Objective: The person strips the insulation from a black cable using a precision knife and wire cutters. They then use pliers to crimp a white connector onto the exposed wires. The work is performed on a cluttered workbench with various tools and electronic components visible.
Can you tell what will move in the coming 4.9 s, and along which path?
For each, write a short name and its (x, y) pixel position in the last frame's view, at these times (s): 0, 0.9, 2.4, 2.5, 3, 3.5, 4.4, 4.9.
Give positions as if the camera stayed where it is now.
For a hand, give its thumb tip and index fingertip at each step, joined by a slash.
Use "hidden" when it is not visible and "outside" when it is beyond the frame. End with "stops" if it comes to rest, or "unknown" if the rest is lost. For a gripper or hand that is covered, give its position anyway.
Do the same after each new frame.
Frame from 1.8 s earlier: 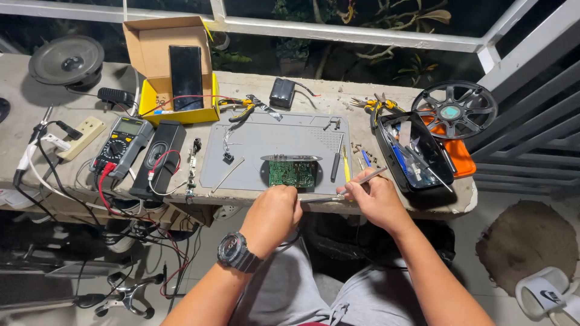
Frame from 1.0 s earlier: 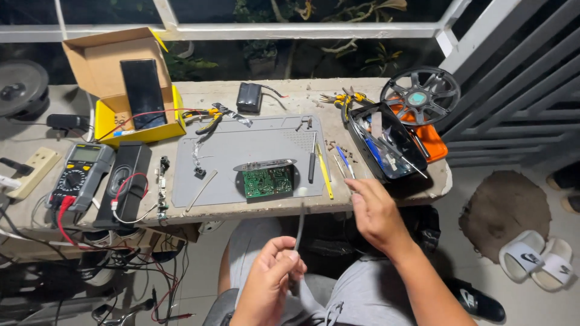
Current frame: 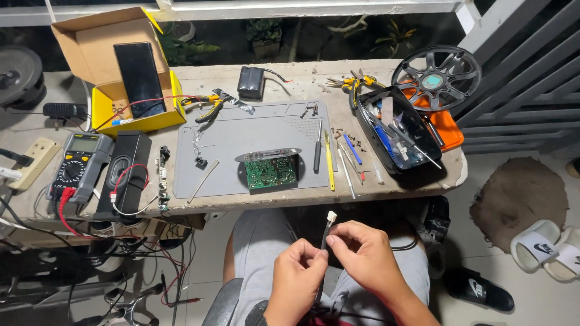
black cable: (323, 255) (320, 269) (310, 285) (311, 285) (322, 291) (313, 282) (324, 281) (330, 282)
white connector: (332, 216) (328, 232) (309, 244) (310, 244) (320, 249) (315, 246) (325, 248) (328, 251)
left hand: (325, 253)/(319, 265) (323, 257)/(321, 254) (304, 264)/(307, 266) (306, 265)/(306, 268) (314, 270)/(314, 271) (317, 267)/(315, 270) (323, 263)/(324, 258) (320, 260)/(322, 263)
right hand: (331, 239)/(328, 239) (332, 252)/(331, 255) (322, 262)/(318, 261) (319, 260)/(317, 256) (328, 267)/(328, 271) (325, 265)/(321, 269) (327, 254)/(324, 256) (329, 253)/(322, 252)

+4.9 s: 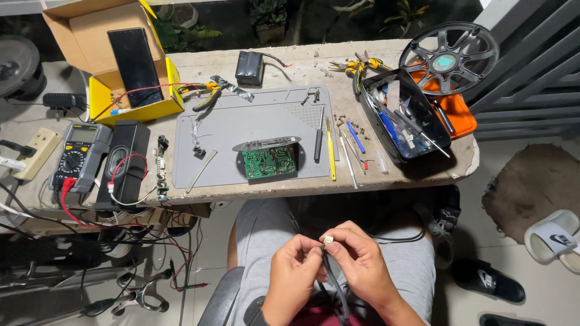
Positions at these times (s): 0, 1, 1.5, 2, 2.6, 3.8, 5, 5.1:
black cable: (330, 272) (327, 266) (324, 261) (320, 251) (331, 256) (322, 250) (326, 228) (319, 226)
black insulation piece: hidden (314, 240) (307, 247) (302, 244) (309, 252) (302, 246) (303, 236) (298, 232)
white connector: (328, 241) (347, 227) (353, 226) (355, 225) (359, 219) (361, 221) (345, 196) (325, 188)
left hand: (320, 249)/(322, 252) (311, 257)/(321, 237) (325, 253)/(326, 247) (318, 244)/(318, 253) (329, 250)/(331, 252) (319, 244)/(320, 247) (319, 232)/(321, 232) (313, 228)/(316, 228)
right hand: (328, 243)/(322, 241) (346, 230)/(345, 210) (356, 226)/(348, 220) (357, 226)/(350, 217) (337, 237)/(329, 236) (338, 234)/(330, 230) (352, 190)/(357, 171) (347, 189)/(354, 172)

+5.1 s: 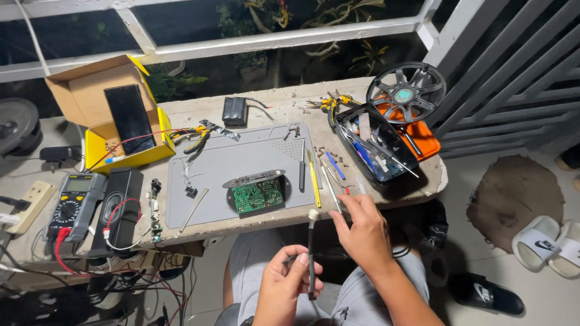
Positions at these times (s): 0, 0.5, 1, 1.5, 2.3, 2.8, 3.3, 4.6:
black cable: (311, 252) (306, 254) (313, 254) (338, 278) (340, 286) (332, 284) (330, 284) (329, 289)
silver precision knife: (331, 188) (335, 189) (384, 216) (397, 252) (377, 274) (374, 267) (374, 265) (368, 282)
black insulation piece: (291, 260) (284, 257) (295, 254) (325, 273) (331, 282) hidden hidden hidden
white connector: (313, 215) (308, 211) (336, 222) (375, 262) hidden hidden hidden hidden
left hand: (305, 255)/(308, 255) (302, 255)/(300, 251) (306, 252)/(312, 251) (331, 276)/(329, 268) (329, 284)/(332, 277) (322, 282)/(330, 274) (318, 283)/(329, 277) (313, 285)/(329, 278)
right hand: (333, 213)/(338, 197) (343, 208)/(342, 200) (422, 218)/(409, 217) (400, 254)/(417, 221) (361, 275)/(379, 273) (369, 272)/(375, 263) (370, 270)/(378, 263) (358, 288)/(364, 278)

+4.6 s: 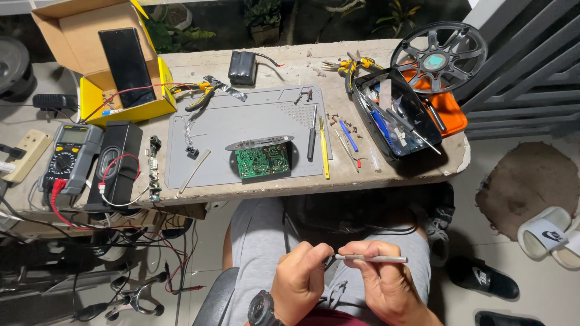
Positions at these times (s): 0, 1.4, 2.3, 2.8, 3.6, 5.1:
black cable: (330, 263) (333, 264) (304, 244) (296, 241) (310, 242) (319, 259)
silver precision knife: (372, 259) (424, 227) (340, 152) (340, 159) stops
black insulation piece: hidden hidden (273, 234) (268, 232) (254, 219) (227, 125)
white connector: hidden (374, 279) (338, 226) (325, 218) (314, 201) (320, 217)
left hand: (313, 257)/(331, 251) (299, 248)/(317, 242) (283, 233)/(286, 234) (278, 231)/(279, 231) (257, 214)/(255, 218) (316, 227)/(319, 223)
right hand: (359, 263)/(367, 255) (401, 226)/(423, 221) (337, 169)/(339, 163) (343, 185)/(335, 174) (305, 216)/(301, 218) (315, 231)/(312, 229)

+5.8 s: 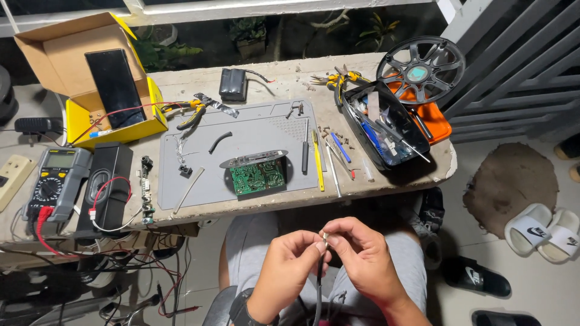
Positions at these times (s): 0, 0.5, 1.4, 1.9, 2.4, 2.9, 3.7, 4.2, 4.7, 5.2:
black cable: (320, 276) (316, 255) (315, 214) (308, 204) (234, 213) (230, 204) (318, 274) (304, 296) (299, 310) (300, 320)
yellow and black wire cutters: (190, 110) (190, 110) (190, 110) (190, 110) (182, 109) (187, 99) (397, 266) (339, 306) (343, 297) (334, 287)
white connector: (325, 237) (324, 224) (321, 201) (314, 190) (235, 199) (231, 190) (330, 236) (317, 249) (320, 260) (325, 269)
left hand: (324, 244)/(327, 253) (320, 229)/(320, 236) (318, 207)/(319, 209) (311, 197)/(311, 199) (233, 205)/(239, 205) (229, 197)/(235, 198) (325, 256)/(323, 251) (314, 269)/(314, 261) (313, 275)/(315, 275) (318, 283)/(319, 284)
right hand: (329, 238)/(324, 233) (326, 226)/(327, 222) (349, 67)/(341, 69) (323, 130)/(318, 131) (214, 116)/(202, 122) (212, 105)/(205, 107) (421, 242)/(407, 247) (336, 309)/(326, 284) (331, 304)/(328, 292) (324, 289)/(324, 291)

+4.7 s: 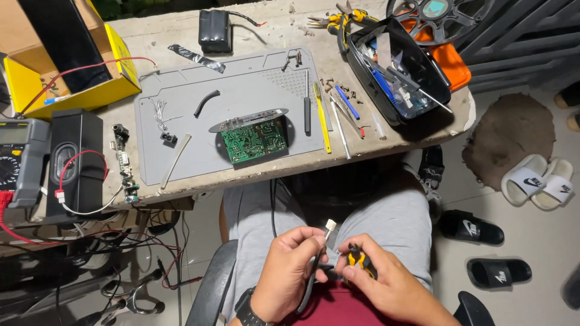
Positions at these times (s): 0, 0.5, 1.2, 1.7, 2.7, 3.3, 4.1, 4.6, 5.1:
black cable: (313, 276) (315, 286) (312, 287) (313, 295) (309, 285) (310, 295) hidden hidden hidden
yellow and black wire cutters: (359, 260) (347, 251) (343, 254) (349, 258) (348, 253) (351, 257) (365, 215) (317, 103) (288, 27)
white connector: (331, 225) (337, 233) (339, 237) (345, 242) (345, 238) (349, 242) (309, 215) (275, 224) (301, 212)
left hand: (325, 240)/(326, 240) (331, 248)/(332, 249) (336, 245)/(334, 254) (335, 254)/(334, 259) (336, 249)/(333, 253) (342, 254)/(338, 258) (315, 223)/(314, 215) (290, 215)/(270, 184) (300, 216)/(303, 201)
right hand: (346, 268)/(340, 256) (337, 253)/(337, 255) (334, 257)/(330, 252) (343, 260)/(332, 248) (339, 254)/(332, 252) (342, 257)/(334, 256) (343, 218)/(340, 212) (306, 122)/(305, 115) (294, 41)/(287, 25)

